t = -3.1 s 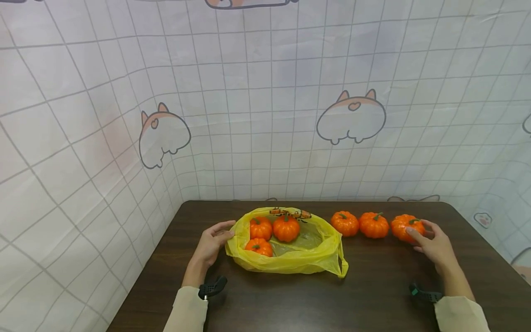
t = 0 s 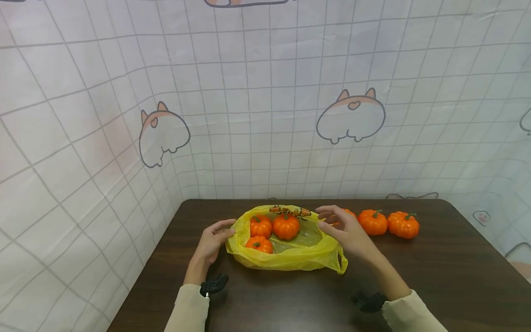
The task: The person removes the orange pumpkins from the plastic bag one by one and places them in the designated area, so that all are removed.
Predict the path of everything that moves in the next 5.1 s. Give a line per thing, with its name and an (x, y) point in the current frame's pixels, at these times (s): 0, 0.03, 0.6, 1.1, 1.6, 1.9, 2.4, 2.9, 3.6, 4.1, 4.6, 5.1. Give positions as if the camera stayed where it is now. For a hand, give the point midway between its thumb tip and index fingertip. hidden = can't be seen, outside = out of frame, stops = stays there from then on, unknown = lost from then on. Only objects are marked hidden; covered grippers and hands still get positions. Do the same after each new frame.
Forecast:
small orange pumpkin: (285, 227) (285, 227) (285, 227) (285, 227) (285, 227) (284, 227) (285, 226) (290, 223) (305, 226) (318, 228) (334, 232) (354, 235)
right hand: (315, 216) (312, 217) (287, 219) (283, 215) (283, 216) (284, 219) (285, 219) (288, 218) (303, 221) (316, 224) (332, 227) (350, 228)

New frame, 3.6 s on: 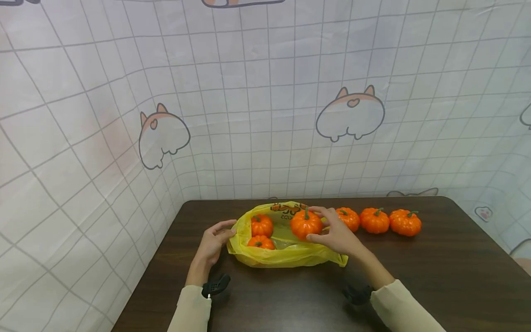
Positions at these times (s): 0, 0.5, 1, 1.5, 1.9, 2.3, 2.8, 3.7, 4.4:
small orange pumpkin: (306, 225) (319, 227) (336, 231) (355, 234) (363, 236) (368, 238) stops
right hand: (304, 220) (318, 223) (333, 226) (351, 227) (359, 230) (363, 232) stops

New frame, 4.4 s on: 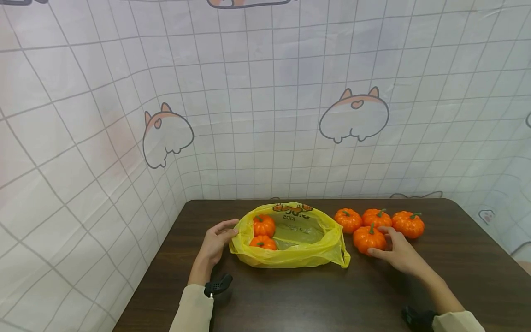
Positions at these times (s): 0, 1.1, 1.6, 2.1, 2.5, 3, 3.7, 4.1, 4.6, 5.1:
small orange pumpkin: (264, 244) (264, 244) (264, 244) (264, 244) (261, 246) (263, 245) (272, 241) (283, 238) (299, 238) (315, 236)
right hand: (368, 237) (287, 230) (271, 235) (265, 241) (263, 242) (264, 242) (273, 235) (284, 233) (299, 233) (316, 232)

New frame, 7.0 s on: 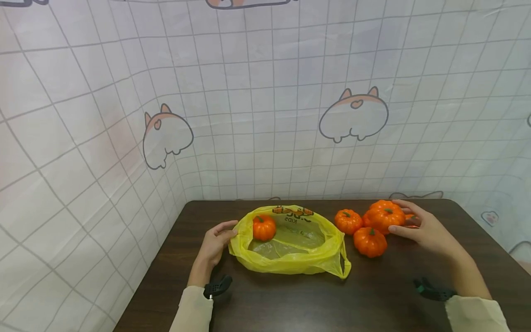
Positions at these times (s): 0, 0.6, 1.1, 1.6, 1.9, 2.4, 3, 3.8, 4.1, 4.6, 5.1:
small orange pumpkin: (386, 217) (398, 224) (403, 233) (404, 242) stops
right hand: (385, 210) (395, 219) (399, 228) (402, 234) (401, 237) (402, 237) (402, 237) (402, 231) (385, 223) (333, 233) (301, 239)

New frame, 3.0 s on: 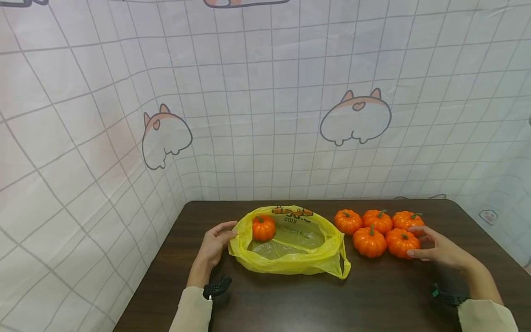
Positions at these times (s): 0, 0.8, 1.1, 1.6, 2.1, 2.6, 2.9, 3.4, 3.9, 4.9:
right hand: (402, 237) (402, 231) (385, 223) (333, 233) (301, 239) (276, 227) (268, 224) (263, 223) (262, 223) (273, 224)

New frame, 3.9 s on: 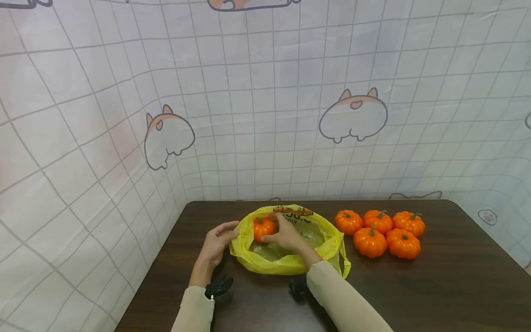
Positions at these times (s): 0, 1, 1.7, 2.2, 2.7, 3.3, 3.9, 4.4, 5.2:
small orange pumpkin: (265, 230) (273, 229) (288, 234) (299, 235) (311, 235) (329, 236) (344, 243) (359, 250) (378, 263)
right hand: (263, 224) (274, 224) (289, 229) (299, 230) (311, 231) (330, 231) (343, 237) (359, 243) (377, 254)

